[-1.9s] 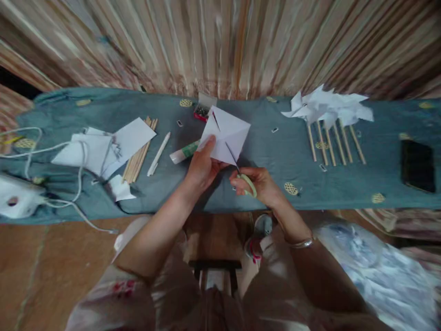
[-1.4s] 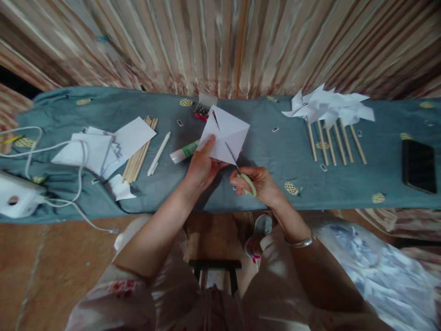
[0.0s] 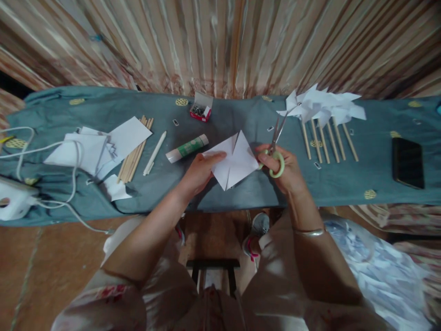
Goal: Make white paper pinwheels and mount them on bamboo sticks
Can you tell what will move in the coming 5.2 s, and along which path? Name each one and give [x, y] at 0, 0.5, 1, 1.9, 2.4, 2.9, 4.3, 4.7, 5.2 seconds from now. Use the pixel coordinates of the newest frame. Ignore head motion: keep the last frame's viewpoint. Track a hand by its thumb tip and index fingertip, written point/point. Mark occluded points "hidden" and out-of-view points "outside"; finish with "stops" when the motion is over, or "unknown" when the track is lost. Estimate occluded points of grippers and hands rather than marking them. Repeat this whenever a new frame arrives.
small white paper square with diagonal cuts: [232, 159] [236, 147] [229, 143] [216, 136] [219, 137] [219, 138] [217, 137] [217, 137] [220, 140]
scissors with light green handles: [274, 147] [271, 147] [260, 150] [239, 176] stops
left hand: [227, 154]/[228, 153] [224, 139]/[234, 143] [226, 145]/[226, 142] [210, 139]/[219, 135] [212, 140]/[220, 137] [213, 140]/[221, 138] [211, 140]/[218, 136] [210, 140]/[218, 135] [214, 144]/[222, 139]
right hand: [255, 155]/[258, 152] [250, 151]/[258, 149] [240, 154]/[245, 153] [230, 186]/[232, 190] [229, 185]/[232, 190] [231, 186]/[232, 189] [228, 186]/[234, 190] stops

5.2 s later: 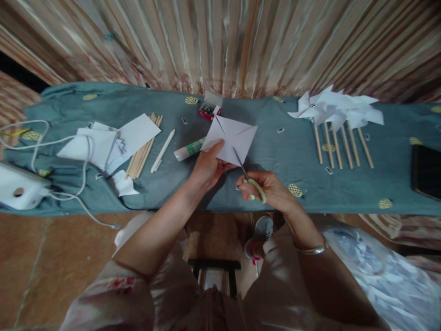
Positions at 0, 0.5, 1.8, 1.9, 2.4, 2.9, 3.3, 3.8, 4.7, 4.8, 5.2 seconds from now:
small white paper square with diagonal cuts: [229, 140] [230, 140] [230, 141] [229, 141] [230, 142] [227, 143] [229, 152] [228, 170] stops
scissors with light green handles: [246, 177] [246, 175] [246, 174] [246, 174] [246, 175] [266, 185] [274, 164] [275, 167] [264, 161] stops
left hand: [223, 143]/[231, 139] [224, 143]/[231, 139] [226, 143]/[232, 141] [226, 144]/[233, 140] [225, 142]/[231, 139] [221, 144]/[228, 140] [226, 152]/[232, 148] [232, 187]/[243, 195] [192, 159]/[191, 144] [192, 158]/[191, 144] [193, 155]/[193, 145]
right hand: [235, 189]/[240, 189] [233, 188]/[240, 188] [232, 186]/[240, 188] [233, 185]/[240, 188] [232, 186]/[240, 188] [252, 196]/[258, 192] [279, 177]/[282, 165] [279, 177]/[282, 166] [259, 167]/[259, 162] [257, 167]/[257, 162] [257, 167]/[256, 163]

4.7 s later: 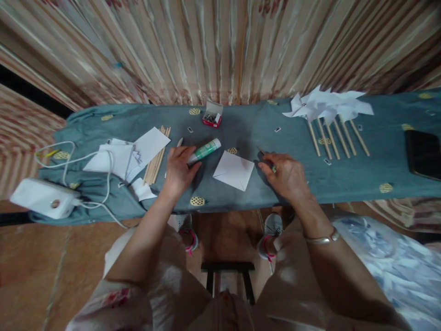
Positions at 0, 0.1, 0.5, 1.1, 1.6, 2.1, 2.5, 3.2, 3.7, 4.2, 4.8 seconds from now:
scissors with light green handles: [265, 158] [265, 158] [266, 159] [280, 165] stops
green and white glue stick: [203, 152] [202, 152] [206, 149] [243, 166] [248, 158] [253, 154] [266, 145] [252, 156] [251, 156] [247, 155] [245, 156]
white glue stick cap: [189, 159] [189, 159] [193, 157] [228, 178] [225, 173] [208, 158] [201, 158] stops
left hand: [200, 162]/[198, 149] [200, 161]/[198, 149] [201, 158]/[199, 150] [239, 171]/[240, 178] [234, 166]/[233, 170] [209, 162]/[214, 152] [226, 177]/[236, 163] [243, 196]/[243, 178] stops
right hand: [261, 164]/[261, 160] [260, 164]/[259, 160] [260, 164]/[258, 161] [241, 171]/[238, 169] [249, 158]/[248, 161] [250, 153]/[248, 159] [253, 151]/[255, 150] [239, 169]/[242, 158] [238, 168]/[242, 164] stops

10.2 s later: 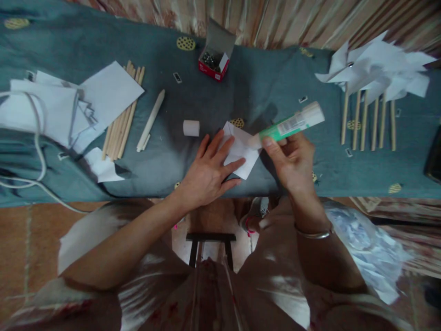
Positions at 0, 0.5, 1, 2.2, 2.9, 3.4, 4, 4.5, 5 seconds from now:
green and white glue stick: [287, 127] [301, 121] [279, 128] [261, 136] [250, 135] [212, 115] [196, 116] stops
white glue stick cap: [192, 128] [192, 128] [217, 140] [226, 143] [221, 143] [188, 125] [176, 125] stops
left hand: [239, 182]/[243, 162] [206, 143]/[204, 106] [222, 149]/[220, 131] [229, 153]/[229, 138] [226, 151]/[225, 139] [203, 133]/[200, 118] [232, 173]/[233, 157] [236, 173]/[236, 170] [237, 181]/[238, 181]
right hand: [263, 138]/[269, 141] [302, 118]/[288, 125] [281, 127]/[272, 134] [259, 138]/[258, 137] [244, 138]/[242, 140] [248, 137]/[247, 133] [255, 161]/[245, 155] [257, 168]/[245, 160] [245, 176]/[241, 177]

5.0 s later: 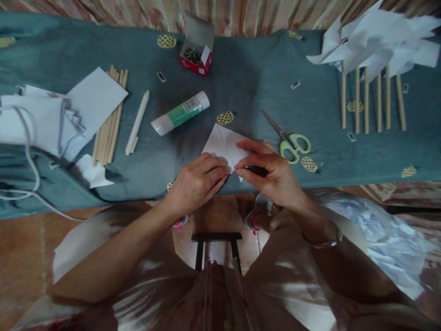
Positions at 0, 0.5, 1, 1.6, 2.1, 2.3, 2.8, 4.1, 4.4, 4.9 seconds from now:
left hand: [229, 177]/[231, 177] [228, 173]/[229, 174] [227, 174]/[232, 169] [226, 170]/[230, 168] [226, 168]/[231, 169] [226, 169]/[231, 168] [224, 170]/[229, 170] [215, 166]/[220, 164] [216, 166]/[217, 162] [225, 172]/[225, 172]
right hand: [237, 171]/[234, 173] [233, 168]/[232, 171] [233, 161]/[232, 164] [236, 162]/[234, 164] [236, 161]/[228, 160] [236, 162]/[225, 159] [233, 166]/[217, 159] [249, 162]/[236, 155] [250, 163]/[236, 156] [247, 166]/[233, 162]

